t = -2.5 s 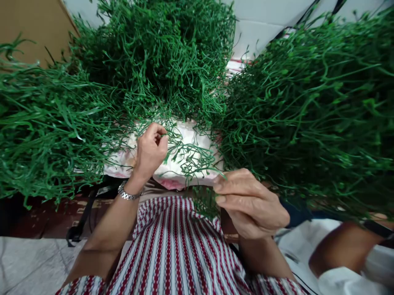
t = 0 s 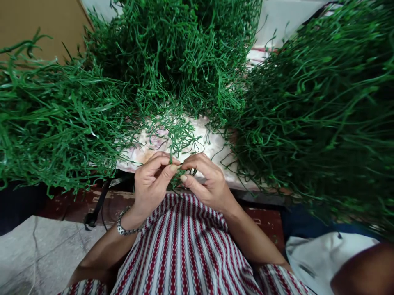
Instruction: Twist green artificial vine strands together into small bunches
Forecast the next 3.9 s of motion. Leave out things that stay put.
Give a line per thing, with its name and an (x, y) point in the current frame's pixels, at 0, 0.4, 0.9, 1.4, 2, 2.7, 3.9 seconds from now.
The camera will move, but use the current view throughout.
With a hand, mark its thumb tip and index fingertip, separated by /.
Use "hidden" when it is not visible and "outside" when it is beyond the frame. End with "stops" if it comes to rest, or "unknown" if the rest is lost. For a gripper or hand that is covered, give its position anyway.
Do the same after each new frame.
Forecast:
bunch of green artificial vine strands: (180, 168) (183, 175) (184, 176) (198, 190) (203, 213) (186, 185) (162, 174)
left hand: (176, 166)/(178, 166) (182, 179)/(180, 180) (183, 181)/(178, 184) (180, 205)/(170, 214) (179, 230)/(169, 247) (176, 201)/(170, 212) (168, 177)/(164, 180)
right hand: (184, 176)/(183, 170) (185, 182)/(186, 180) (182, 186)/(181, 176) (190, 214)/(199, 219) (199, 242)/(207, 245) (183, 206)/(185, 205) (201, 204)/(200, 202)

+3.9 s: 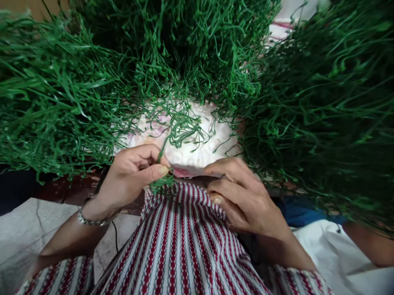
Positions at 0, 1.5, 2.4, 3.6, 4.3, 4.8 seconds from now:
bunch of green artificial vine strands: (165, 164) (282, 175) (259, 151) (247, 179) (238, 172) hidden
left hand: (171, 168)/(167, 171) (189, 151)/(193, 150) (192, 171)/(198, 185) (160, 180)/(164, 173) (188, 153)/(194, 155) (197, 146)/(200, 151)
right hand: (208, 198)/(206, 195) (260, 171)/(266, 181) (230, 203)/(260, 120) (239, 180)/(250, 190) (219, 182)/(218, 172) unknown

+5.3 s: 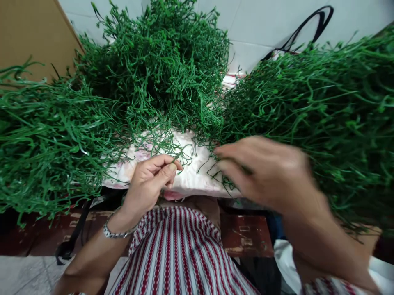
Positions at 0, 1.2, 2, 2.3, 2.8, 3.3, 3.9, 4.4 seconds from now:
bunch of green artificial vine strands: hidden (180, 162) (170, 186) (167, 185) (160, 189) (168, 189) (166, 189) (156, 222)
left hand: (175, 163)/(178, 165) (174, 173)/(171, 175) (169, 185)/(165, 183) (169, 184)/(169, 180) (163, 184)/(165, 181) (168, 188)/(166, 188) (168, 190)/(166, 192) (162, 221)/(160, 229)
right hand: (208, 173)/(199, 165) (171, 159)/(174, 169) (166, 187)/(164, 157) (170, 185)/(163, 165) (170, 210)/(173, 156) (170, 189)/(167, 186) (170, 190)/(174, 194) (171, 229)/(183, 232)

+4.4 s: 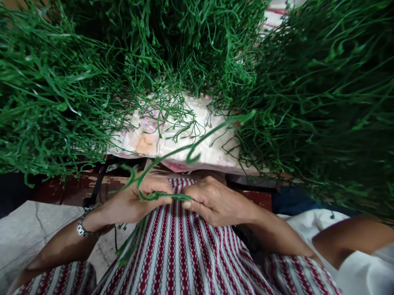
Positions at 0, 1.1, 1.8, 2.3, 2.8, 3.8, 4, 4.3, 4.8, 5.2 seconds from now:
bunch of green artificial vine strands: (165, 195) (163, 183) (149, 196) (166, 168) (174, 169) (172, 177) (171, 184) (151, 171) (157, 163) (159, 167)
left hand: (171, 195)/(169, 202) (174, 184)/(173, 188) (149, 183)/(150, 189) (180, 171)/(177, 166) (186, 172)/(181, 171) (172, 177)/(170, 182) (165, 182)/(161, 190) (161, 170)/(157, 176) (168, 163)/(172, 171) (172, 114)/(181, 134)
right hand: (182, 204)/(194, 206) (183, 182)/(189, 187) (209, 179)/(211, 185) (197, 173)/(190, 169) (188, 176)/(187, 182) (176, 180)/(183, 185) (182, 186)/(191, 193) (190, 167)/(190, 174) (169, 165)/(172, 170) (191, 152)/(187, 161)

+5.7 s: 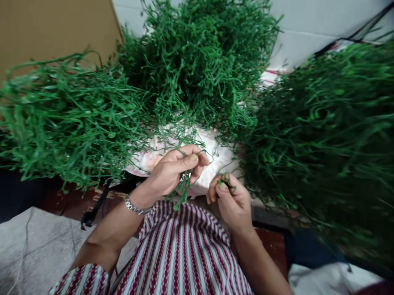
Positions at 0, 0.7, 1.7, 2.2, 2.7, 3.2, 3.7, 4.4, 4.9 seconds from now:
bunch of green artificial vine strands: (185, 180) (217, 187) (211, 189) (211, 195) (210, 200) (210, 186) (214, 185) (212, 193) (206, 213)
left hand: (203, 157)/(208, 164) (218, 180)/(222, 173) (218, 177)/(216, 179) (216, 172)/(207, 176) (203, 156)/(198, 166) (216, 152)/(210, 160) (221, 173)/(222, 163) (209, 196)/(207, 198) (203, 213)/(187, 219)
right hand: (219, 183)/(213, 189) (221, 182)/(222, 189) (207, 189)/(210, 196) (211, 197)/(211, 207) (242, 216)/(230, 220) (221, 191)/(217, 189) (216, 189)/(218, 197) (210, 203)/(212, 207) (206, 221)/(217, 228)

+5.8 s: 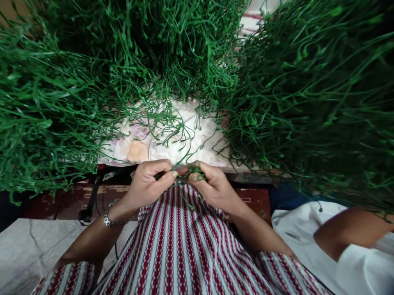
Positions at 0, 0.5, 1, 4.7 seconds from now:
bunch of green artificial vine strands: (182, 175) (154, 169) (177, 167) hidden
left hand: (175, 172)/(163, 184) (153, 158)/(142, 172) (176, 149)/(175, 159) (153, 145)/(158, 125)
right hand: (191, 175)/(193, 181) (201, 195)/(203, 202) (183, 173)/(174, 167) unknown

